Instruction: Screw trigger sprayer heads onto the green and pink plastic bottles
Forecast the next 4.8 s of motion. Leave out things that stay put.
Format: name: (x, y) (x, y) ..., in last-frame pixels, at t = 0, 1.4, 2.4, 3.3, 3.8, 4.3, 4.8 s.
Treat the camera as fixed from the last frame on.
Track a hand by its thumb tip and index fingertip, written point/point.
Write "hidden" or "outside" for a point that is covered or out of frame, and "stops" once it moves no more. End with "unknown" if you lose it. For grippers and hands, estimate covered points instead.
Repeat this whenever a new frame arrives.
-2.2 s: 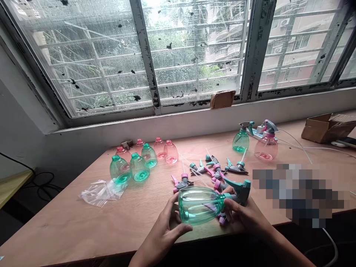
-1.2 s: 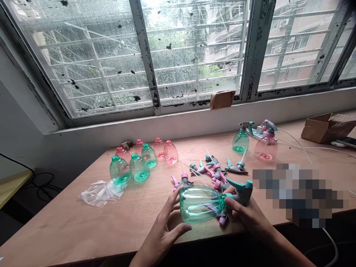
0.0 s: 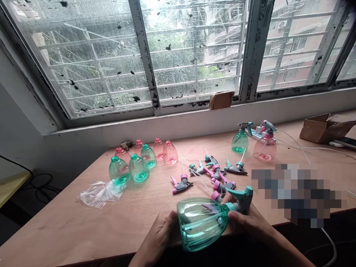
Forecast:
teal and grey trigger sprayer head: (242, 200) (238, 192) stops
left hand: (178, 209)/(192, 215) (181, 214)/(189, 201) (183, 215)/(197, 213) (182, 220)/(184, 194) (182, 213)/(196, 211) (186, 219)/(197, 213) (183, 223)/(186, 196)
right hand: (227, 213)/(224, 212) (224, 201)/(225, 205) (225, 203)/(225, 205) (226, 202)/(226, 206) (225, 205)/(225, 207) (226, 203)/(226, 206) (226, 206)/(223, 205)

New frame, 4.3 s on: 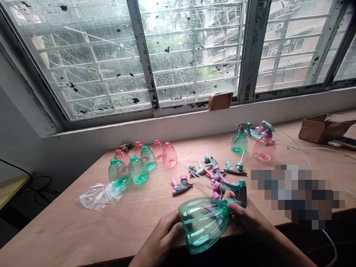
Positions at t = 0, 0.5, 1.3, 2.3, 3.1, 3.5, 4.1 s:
left hand: (185, 221)/(197, 214) (183, 225)/(186, 198) (187, 236)/(189, 206) (187, 225)/(198, 217) (188, 227)/(200, 222) (185, 224)/(193, 207) (184, 225)/(190, 204)

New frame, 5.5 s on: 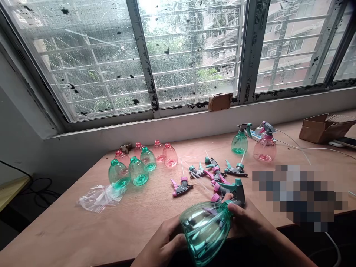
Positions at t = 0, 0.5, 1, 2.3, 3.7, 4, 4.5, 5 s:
left hand: (192, 235)/(203, 221) (184, 230)/(185, 200) (188, 228)/(198, 215) (188, 227)/(199, 214) (194, 234)/(202, 221) (190, 231)/(202, 224) (191, 231)/(199, 233) (195, 236)/(201, 243)

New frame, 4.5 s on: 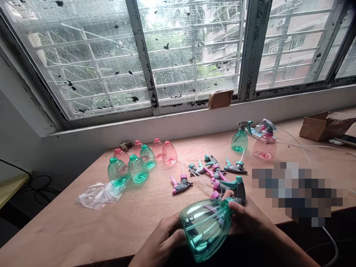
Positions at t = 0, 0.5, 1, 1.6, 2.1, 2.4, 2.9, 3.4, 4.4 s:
green plastic bottle: (205, 228) (206, 230) (204, 223) (198, 215) (199, 212) (197, 211) (198, 212) (196, 215) (193, 216)
teal and grey trigger sprayer head: (239, 189) (239, 189) (239, 188) (239, 198) (241, 198) (241, 200) (241, 198) (239, 203) (234, 203)
left hand: (190, 228)/(199, 229) (194, 233)/(200, 239) (184, 224)/(186, 200) (191, 243)/(185, 197) (188, 233)/(182, 194) (190, 244)/(176, 189) (194, 249)/(180, 194) (192, 245)/(182, 197) (191, 242)/(182, 197)
right hand: (227, 202)/(226, 208) (228, 202)/(225, 207) (226, 200)/(225, 204) (222, 206)/(218, 201) (223, 205)/(219, 197) (222, 208)/(217, 199) (224, 207)/(217, 197) (223, 211)/(217, 200) (220, 210)/(220, 204)

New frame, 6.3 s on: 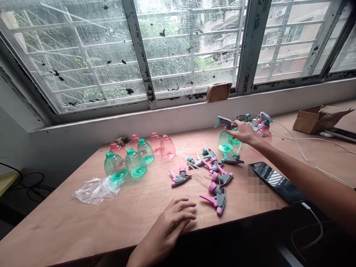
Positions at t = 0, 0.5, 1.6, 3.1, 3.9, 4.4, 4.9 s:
green plastic bottle: (136, 164) (136, 164) (141, 168) (184, 194) (198, 197) (197, 201) (198, 201)
teal and grey trigger sprayer head: (233, 159) (233, 159) (238, 145) (259, 174) (237, 183) (234, 184) (238, 186)
left hand: (192, 219)/(203, 223) (192, 219)/(203, 225) (150, 168)/(137, 157) (180, 209)/(180, 183) (199, 218)/(187, 180) (196, 219)/(182, 182) (197, 223)/(182, 181)
right hand: (225, 130)/(230, 129) (221, 127)/(226, 125) (238, 146)/(236, 145) (260, 169)/(248, 167) (224, 193)/(221, 181) (220, 198)/(219, 189) (223, 200)/(217, 189)

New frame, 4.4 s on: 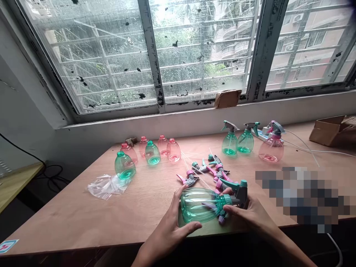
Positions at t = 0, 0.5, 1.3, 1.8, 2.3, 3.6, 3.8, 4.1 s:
green plastic bottle: (200, 205) (200, 206) (201, 206) (204, 210) (207, 209) stops
teal and grey trigger sprayer head: (239, 193) (243, 195) (242, 194) (245, 193) (250, 195) (247, 194) (248, 191) (248, 190)
left hand: (198, 223)/(186, 185) (199, 228)/(186, 185) (198, 232)/(185, 185) (200, 232)/(187, 187) (203, 249)/(185, 185) (195, 224)/(193, 189) (200, 239)/(188, 188) (195, 224)/(189, 188)
right hand: (223, 206)/(223, 196) (226, 207)/(221, 196) (226, 207)/(223, 199) (230, 205)/(227, 200) (231, 205)/(230, 200) (230, 205)/(228, 202) (230, 199)/(228, 199) (231, 199)/(228, 199)

